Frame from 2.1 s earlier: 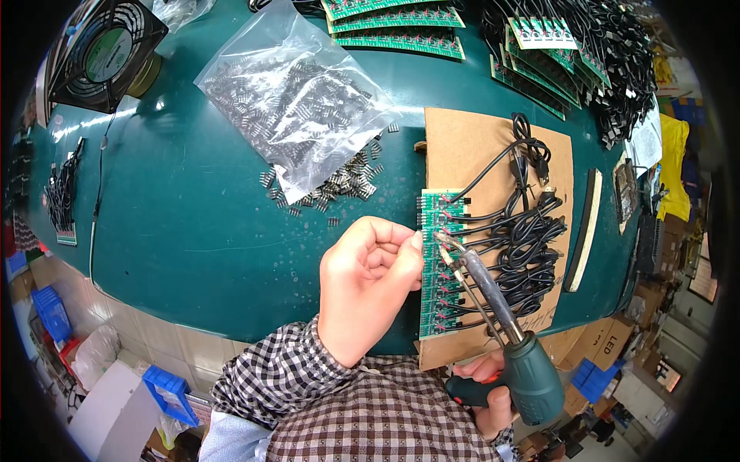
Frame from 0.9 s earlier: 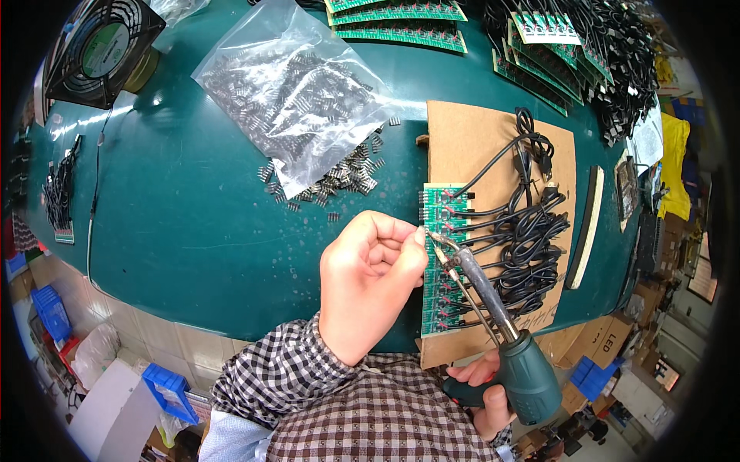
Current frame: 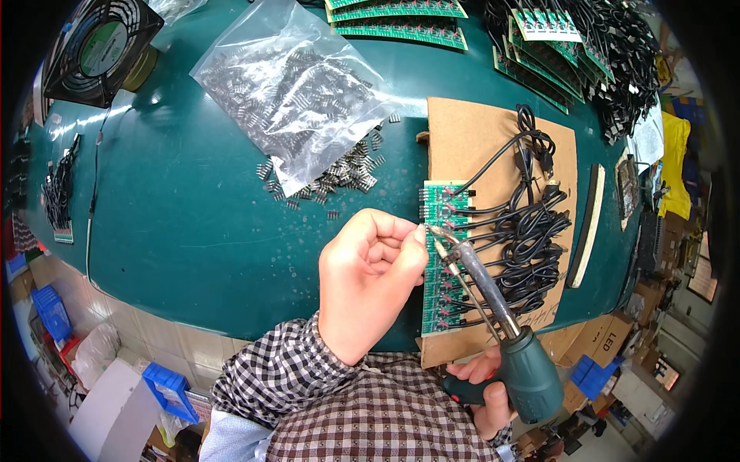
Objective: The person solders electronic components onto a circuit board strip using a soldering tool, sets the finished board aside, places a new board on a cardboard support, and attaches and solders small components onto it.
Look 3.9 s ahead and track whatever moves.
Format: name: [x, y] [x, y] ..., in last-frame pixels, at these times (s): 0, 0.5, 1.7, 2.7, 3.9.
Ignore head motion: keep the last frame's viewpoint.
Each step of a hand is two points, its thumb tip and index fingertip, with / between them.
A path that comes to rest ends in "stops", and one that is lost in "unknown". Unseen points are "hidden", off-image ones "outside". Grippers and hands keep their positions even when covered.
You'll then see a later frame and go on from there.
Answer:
green soldering gun: [518, 341] [517, 346] [521, 346] [544, 347] [543, 313]
left hand: [417, 234]/[414, 235] [421, 236]/[413, 236] [422, 235]/[413, 238] [344, 216]/[339, 205] [430, 307]/[419, 271]
right hand: [496, 386]/[489, 351] [495, 390]/[480, 371] [498, 390]/[485, 367] [515, 388]/[495, 366] [499, 361]/[527, 331]

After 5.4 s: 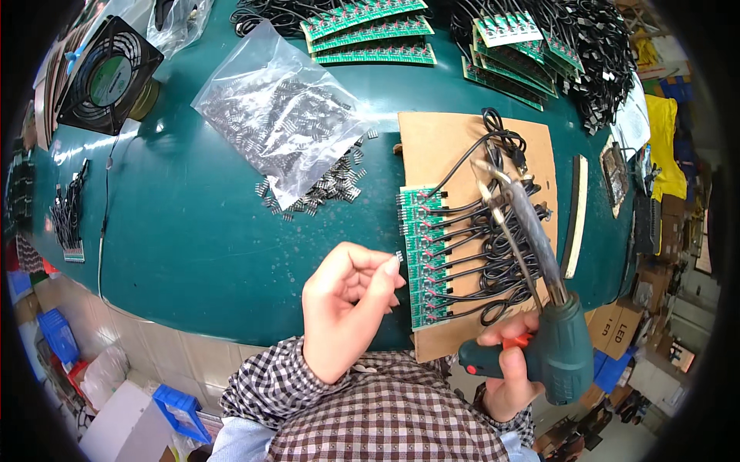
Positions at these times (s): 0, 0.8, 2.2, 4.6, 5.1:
green soldering gun: [562, 310] [529, 343] [519, 347] [508, 340] [508, 347]
small black pin connector: [399, 256] [405, 245] stops
left hand: [395, 268]/[391, 268] [402, 252]/[398, 252] [403, 252]/[400, 252] stops
right hand: [504, 353]/[522, 311] [512, 384]/[503, 341] [503, 386]/[485, 357] [490, 378]/[479, 360] [486, 387]/[474, 374]

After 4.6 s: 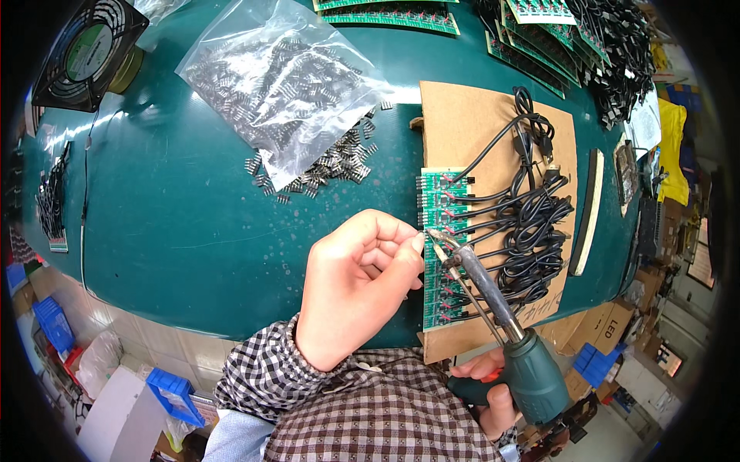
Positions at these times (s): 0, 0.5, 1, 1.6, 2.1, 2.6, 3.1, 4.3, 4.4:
green soldering gun: [521, 343] [520, 350] [525, 356] [549, 336] [548, 338] [548, 339] [568, 305] [540, 351] [539, 353]
small black pin connector: [310, 192] [310, 192] [310, 192] hidden hidden hidden [481, 339] [417, 250] [418, 251]
right hand: [503, 386]/[488, 362] [498, 393]/[482, 375] [504, 396]/[487, 375] [535, 383]/[519, 343] [533, 384]/[518, 342] [534, 387]/[517, 344] [475, 350]/[511, 319] [511, 389]/[514, 352] [510, 391]/[512, 354]

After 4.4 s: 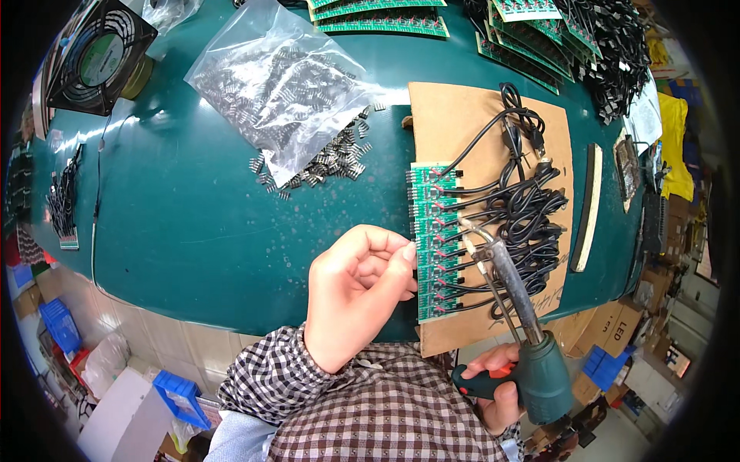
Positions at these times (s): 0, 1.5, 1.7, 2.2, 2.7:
green soldering gun: [538, 346] [517, 344] stops
right hand: [508, 385]/[510, 348] [498, 386]/[483, 366] stops

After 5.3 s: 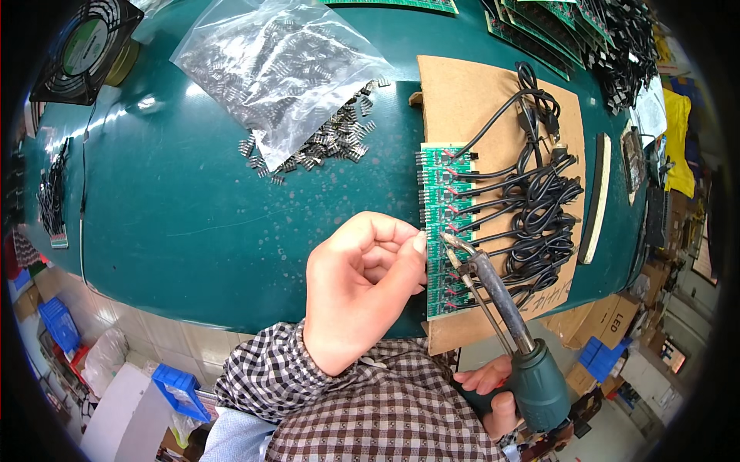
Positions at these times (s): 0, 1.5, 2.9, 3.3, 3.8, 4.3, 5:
green soldering gun: [531, 355] [524, 351] [527, 354] [531, 355] [568, 343] [575, 333] [557, 314]
small black pin connector: [277, 180] [277, 180] [277, 180] [277, 180] [277, 180] [358, 253] [475, 351]
right hand: [508, 393]/[493, 372] [503, 393]/[486, 374] [505, 396]/[489, 376] [508, 395]/[493, 374] [544, 387]/[532, 348] [553, 380]/[541, 336] [470, 349]/[496, 334]

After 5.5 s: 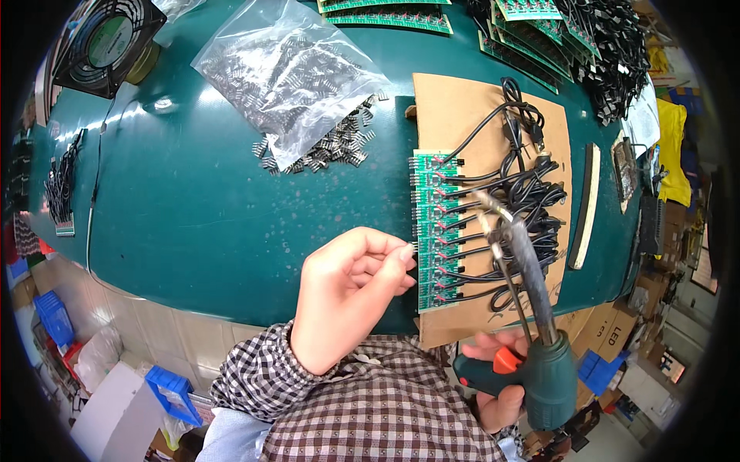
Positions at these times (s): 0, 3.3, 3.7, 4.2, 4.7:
green soldering gun: [550, 346] [510, 360] [510, 362] [516, 364] [549, 348]
right hand: [517, 390]/[512, 333] [484, 396]/[476, 378] [483, 399]/[476, 380] [492, 400]/[479, 380] [525, 392]/[516, 352]

